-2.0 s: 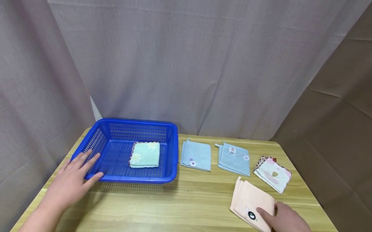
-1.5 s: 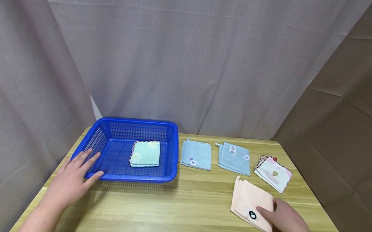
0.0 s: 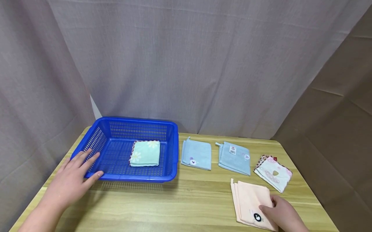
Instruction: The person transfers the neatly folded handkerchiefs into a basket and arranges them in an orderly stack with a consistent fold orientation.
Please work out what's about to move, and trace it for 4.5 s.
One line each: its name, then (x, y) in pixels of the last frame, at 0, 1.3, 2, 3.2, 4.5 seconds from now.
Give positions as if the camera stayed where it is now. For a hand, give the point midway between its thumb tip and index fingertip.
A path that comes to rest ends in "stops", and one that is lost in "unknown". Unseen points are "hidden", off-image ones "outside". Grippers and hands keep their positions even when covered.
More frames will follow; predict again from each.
peach folded handkerchief with black round logo: (253, 205) (250, 205) (249, 203) (246, 194) (237, 191)
right hand: (267, 201) (262, 200) (261, 194) (259, 186) (251, 180)

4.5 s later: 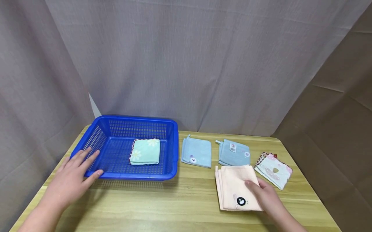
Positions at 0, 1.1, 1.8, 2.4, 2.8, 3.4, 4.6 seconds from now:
peach folded handkerchief with black round logo: (238, 188) (232, 181) (228, 178) (227, 178) (225, 177) (223, 176) (215, 172)
right hand: (251, 178) (245, 170) (240, 167) (239, 167) (238, 167) (236, 165) (228, 161)

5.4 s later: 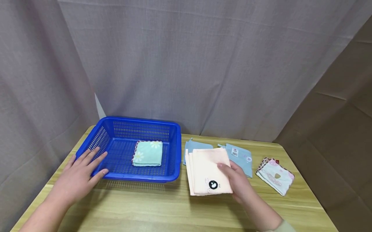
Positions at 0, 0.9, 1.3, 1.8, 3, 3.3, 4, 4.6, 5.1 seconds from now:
peach folded handkerchief with black round logo: (209, 172) (196, 171) (192, 169) (188, 166) (179, 163) (177, 160) (171, 156) (166, 152) (162, 151)
right hand: (223, 162) (210, 160) (205, 160) (202, 157) (193, 153) (191, 151) (186, 147) (181, 144) (177, 143)

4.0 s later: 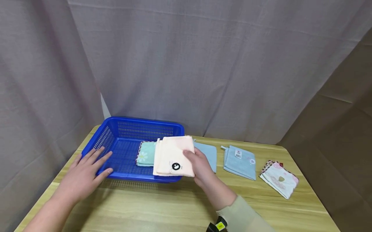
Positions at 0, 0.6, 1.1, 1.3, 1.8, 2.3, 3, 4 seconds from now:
peach folded handkerchief with black round logo: (174, 157) (170, 153) (166, 152) (163, 150) (159, 148) (155, 147) (152, 148) (152, 144)
right hand: (189, 148) (185, 144) (180, 143) (178, 142) (173, 140) (169, 140) (166, 140) (166, 137)

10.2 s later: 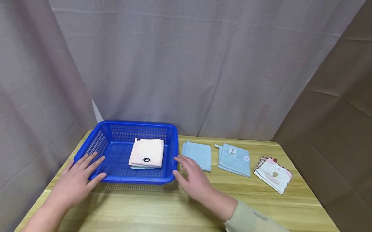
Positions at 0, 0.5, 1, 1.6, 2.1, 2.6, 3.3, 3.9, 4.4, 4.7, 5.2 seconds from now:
right hand: (181, 164) (186, 163) (193, 162) (202, 158) (207, 156) (211, 154) (214, 154) (215, 154) (212, 156) (212, 156) (211, 153)

